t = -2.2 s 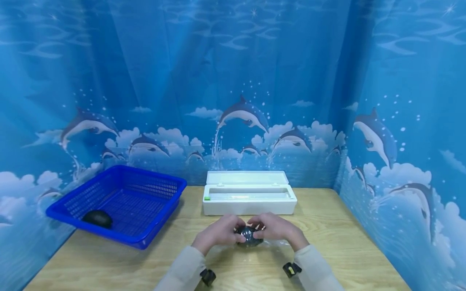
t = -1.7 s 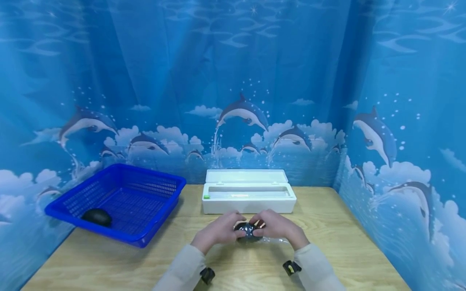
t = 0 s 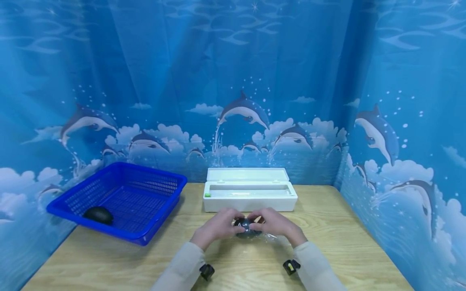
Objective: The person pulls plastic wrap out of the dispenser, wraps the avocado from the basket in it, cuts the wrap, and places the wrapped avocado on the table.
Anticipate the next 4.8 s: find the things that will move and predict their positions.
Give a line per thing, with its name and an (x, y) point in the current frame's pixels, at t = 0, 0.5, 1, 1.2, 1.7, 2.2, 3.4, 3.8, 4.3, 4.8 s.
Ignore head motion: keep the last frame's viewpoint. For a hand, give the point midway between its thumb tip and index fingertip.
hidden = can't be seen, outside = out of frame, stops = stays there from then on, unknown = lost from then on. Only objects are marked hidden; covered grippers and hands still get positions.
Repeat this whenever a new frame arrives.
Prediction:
dark avocado in plastic wrap: (247, 228) (246, 234) (243, 234) (243, 234) (242, 236) (241, 236) (243, 226) (242, 225) (243, 221) (243, 219)
left hand: (245, 227) (243, 226) (244, 228) (244, 228) (242, 229) (240, 233) (242, 223) (243, 222) stops
right hand: (247, 223) (247, 223) (245, 224) (245, 224) (242, 228) (244, 234) (243, 223) (244, 222) (243, 217) (241, 217)

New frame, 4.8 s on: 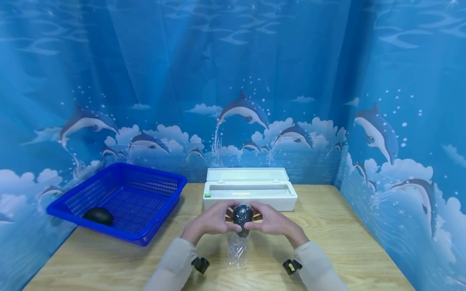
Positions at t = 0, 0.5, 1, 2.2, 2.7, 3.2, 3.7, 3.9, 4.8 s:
dark avocado in plastic wrap: (242, 219) (244, 215) (246, 213) (248, 225) (247, 233) stops
left hand: (242, 219) (244, 218) (244, 211) (242, 209) (242, 215) (242, 212) (241, 210) (243, 211) (245, 224)
right hand: (241, 217) (242, 214) (245, 215) (248, 215) (247, 223) (247, 221) (249, 222) (250, 223) (253, 225)

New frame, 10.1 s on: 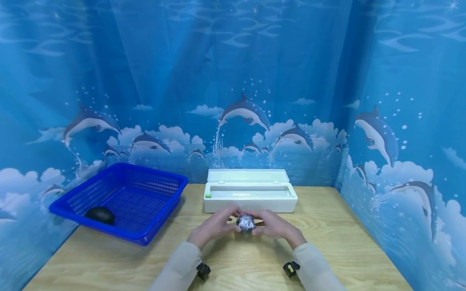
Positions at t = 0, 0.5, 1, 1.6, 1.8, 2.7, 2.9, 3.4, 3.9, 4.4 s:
dark avocado in plastic wrap: (246, 224) (246, 217) (248, 218) (249, 219) (250, 218) (282, 214) (294, 215) (321, 222) (330, 226) (329, 225)
left hand: (242, 223) (243, 211) (244, 210) (248, 213) (249, 211) (279, 207) (292, 209) (316, 215) (324, 220) (325, 220)
right hand: (246, 222) (249, 211) (248, 213) (248, 212) (249, 209) (281, 205) (293, 205) (318, 209) (326, 215) (326, 213)

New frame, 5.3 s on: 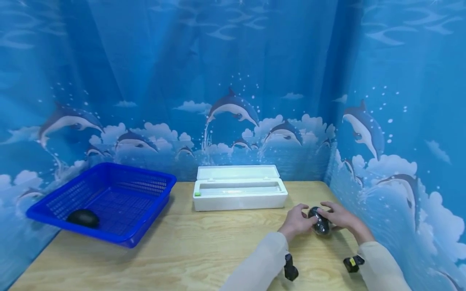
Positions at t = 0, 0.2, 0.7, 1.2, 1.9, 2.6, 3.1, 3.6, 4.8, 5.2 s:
clear plastic wrap sheet: hidden hidden hidden hidden (238, 192) (239, 191) (244, 188) (243, 187) (240, 182) (240, 181)
left hand: (313, 213) (312, 213) (293, 210) (266, 209) (240, 205) (232, 200) (225, 192) (218, 189) (207, 175) (206, 172)
right hand: (319, 206) (320, 205) (313, 197) (283, 194) (277, 190) (274, 187) (275, 181) (274, 179) (277, 171) (278, 168)

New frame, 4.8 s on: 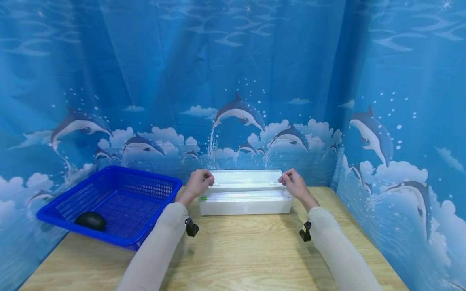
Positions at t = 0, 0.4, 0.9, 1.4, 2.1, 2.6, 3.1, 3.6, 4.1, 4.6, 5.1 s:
clear plastic wrap sheet: (245, 187) (245, 186) (246, 184) (246, 182) (247, 177) (248, 174) (250, 171) (249, 168) (249, 165) (250, 164) (250, 170)
left hand: (212, 179) (212, 176) (212, 170) (211, 163) (211, 154) (211, 146) (211, 139) (209, 133) (208, 130) (208, 131) (208, 143)
right hand: (283, 176) (284, 173) (285, 168) (287, 161) (290, 154) (292, 148) (296, 141) (297, 134) (300, 130) (301, 132) (305, 145)

